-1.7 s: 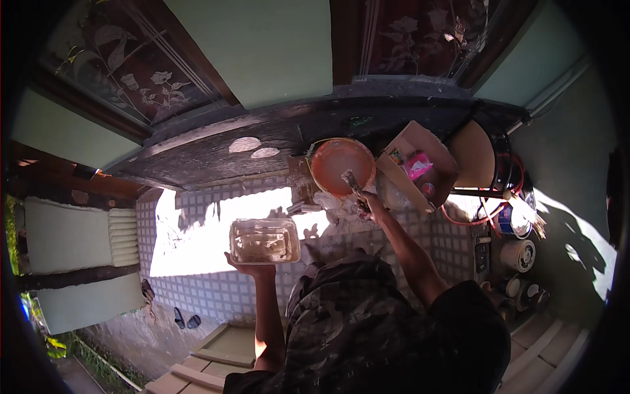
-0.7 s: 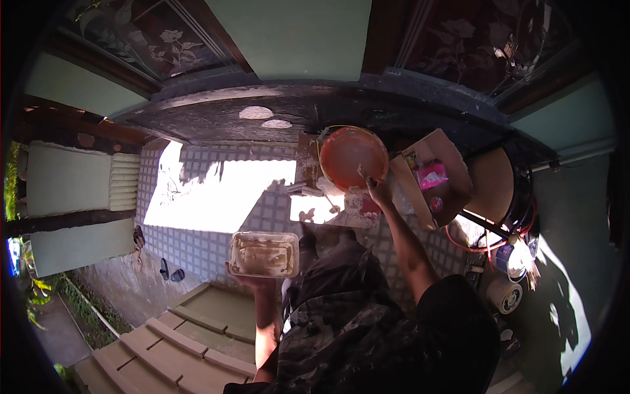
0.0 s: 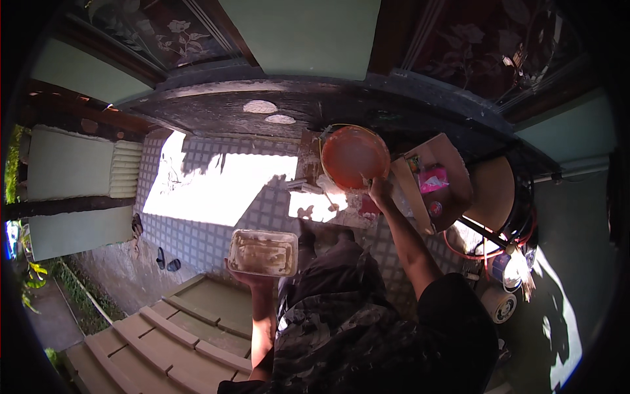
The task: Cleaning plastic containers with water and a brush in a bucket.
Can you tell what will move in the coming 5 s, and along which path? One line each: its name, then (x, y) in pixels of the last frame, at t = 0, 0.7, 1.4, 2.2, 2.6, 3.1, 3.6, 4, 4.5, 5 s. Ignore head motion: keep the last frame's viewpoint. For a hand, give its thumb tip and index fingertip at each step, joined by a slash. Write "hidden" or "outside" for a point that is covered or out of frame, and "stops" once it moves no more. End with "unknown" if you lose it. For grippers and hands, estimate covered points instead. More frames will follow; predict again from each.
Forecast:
clear rectangular plastic container: (263, 253) (276, 245) (281, 253) (277, 264) (279, 262) (290, 250) (300, 205) (305, 217) (295, 222) (322, 222)
dark-handled metal scraper: (367, 184) (367, 194) (381, 184) (367, 177) (363, 187) (377, 178) (378, 192) (372, 200) (371, 205) (380, 221)
left hand: (225, 261)/(238, 239) (238, 248)/(256, 230) (245, 255)/(260, 240) (244, 271)/(260, 255) (245, 279)/(261, 264) (249, 260)/(270, 244) (256, 199)/(284, 181) (268, 208)/(295, 200) (259, 215)/(287, 205) (296, 206)/(316, 203)
right hand: (366, 184)/(371, 183) (369, 196)/(374, 192) (379, 189)/(385, 190) (364, 184)/(368, 182) (363, 194)/(366, 186) (375, 184)/(378, 176) (378, 202)/(385, 198) (371, 203)/(375, 202) (372, 208)/(370, 214) (383, 229)/(382, 237)

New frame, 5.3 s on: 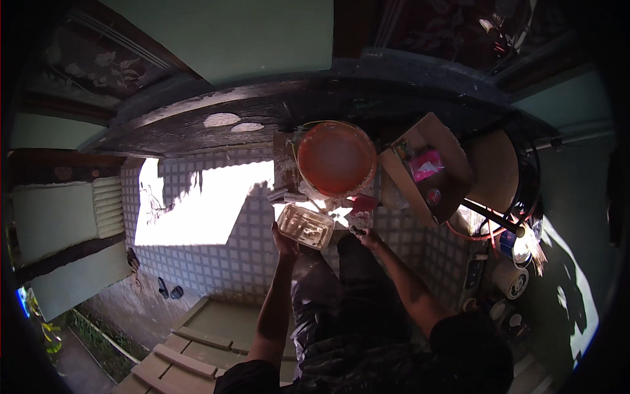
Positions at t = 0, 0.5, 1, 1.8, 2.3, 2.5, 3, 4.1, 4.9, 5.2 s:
clear rectangular plastic container: (306, 227) (328, 162) (332, 162) (334, 159) (333, 157) (333, 158) (329, 161) (327, 160) (328, 168) (328, 168)
dark-handled metal scraper: (357, 231) (357, 217) stops
left hand: (273, 223)/(287, 214) (314, 160)/(310, 150) (318, 157)/(316, 155) (322, 157)/(319, 148) (330, 170)/(327, 169) (326, 170)/(323, 170) (328, 172)/(328, 166) (313, 153)/(314, 156) (317, 155)/(319, 156) (317, 153)/(319, 153)
right hand: (355, 234)/(357, 233) (337, 175)/(341, 155) (336, 179)/(336, 178) (346, 157)/(352, 147) (342, 167)/(348, 159) (342, 162)/(348, 154) (334, 172)/(337, 161) (323, 176)/(323, 169) (334, 196)/(336, 184) (331, 178)/(338, 164)

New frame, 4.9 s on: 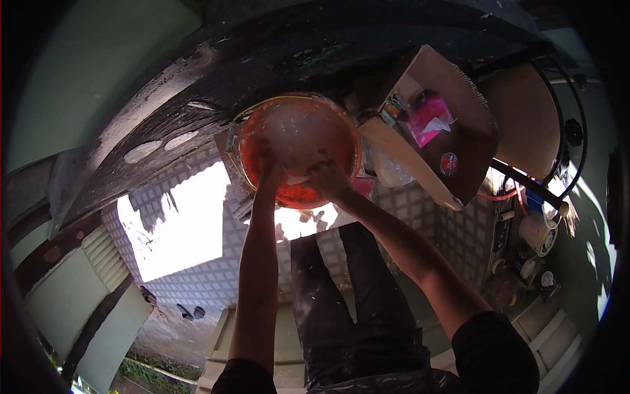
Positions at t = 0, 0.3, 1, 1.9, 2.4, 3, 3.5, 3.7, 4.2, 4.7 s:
clear rectangular plastic container: (295, 158) (294, 158) (297, 147) (292, 142) (299, 140) (290, 137) (290, 135) (280, 136) (287, 132) (279, 136)
left hand: (274, 145)/(279, 144) (273, 143)/(278, 140) (271, 133)/(273, 135) (270, 139)/(281, 151) (281, 151)/(279, 139) (274, 150)/(265, 143) (273, 142)/(270, 143) (259, 144)/(256, 143) (282, 161)/(274, 151) (290, 157)/(285, 147)
right hand: (314, 193)/(312, 175) (301, 174)/(304, 154) (305, 178)/(300, 166) (298, 143)/(300, 132) (310, 130)/(314, 120) (311, 152)/(313, 144) (316, 147)/(318, 126) (315, 148)/(312, 132) (308, 151)/(307, 151) (316, 143)/(316, 133)

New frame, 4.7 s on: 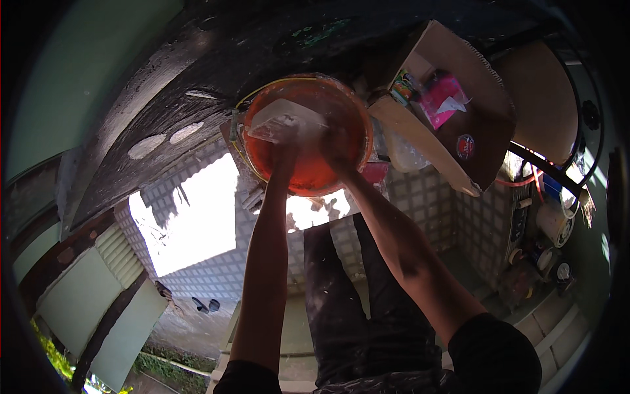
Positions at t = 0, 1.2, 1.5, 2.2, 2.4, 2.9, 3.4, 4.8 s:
clear rectangular plastic container: (286, 123) (305, 145) (324, 110) (287, 112) (284, 114) (300, 139) (340, 129) (354, 187)
dark-handled metal scraper: (373, 196) (373, 196) (373, 196) (373, 196) (373, 196) (373, 196) hidden (362, 216)
left hand: (300, 144)/(295, 134) (303, 154)/(292, 139) (304, 153)/(308, 140) (265, 144)/(255, 127) (248, 148)/(247, 132) (263, 171)/(268, 153) (297, 182)/(284, 160) (309, 223)/(310, 204)
right hand: (325, 128)/(325, 117) (342, 135)/(343, 114) (361, 143)/(360, 132) (315, 145)/(311, 129) (322, 157)/(319, 143) (337, 166)/(334, 149) (343, 156)/(348, 151) (363, 227)/(371, 216)

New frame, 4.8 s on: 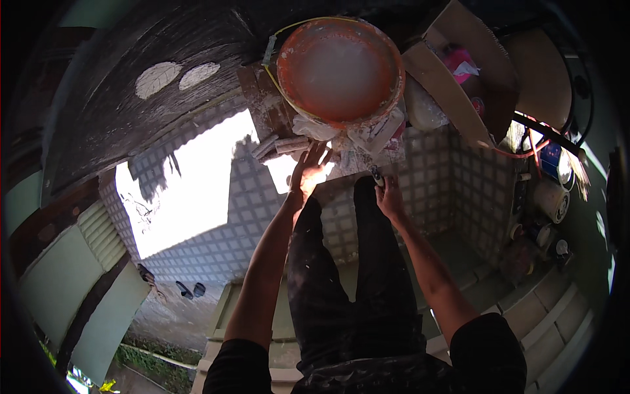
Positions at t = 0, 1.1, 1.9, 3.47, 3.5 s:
dark-handled metal scraper: (376, 174) (403, 190) (392, 158) (370, 217) (372, 213)
small gray scrubbing pad: (317, 153) (322, 162) (279, 215) (353, 225) (354, 222)
left hand: (327, 172)/(330, 152) (319, 161)/(310, 146) (282, 204)/(284, 199) (379, 228)/(374, 220) (382, 222)/(377, 215)
right hand: (377, 187)/(384, 175) (401, 199)/(400, 198) (397, 199)/(394, 174) (393, 190)/(364, 183) (393, 180)/(364, 173)

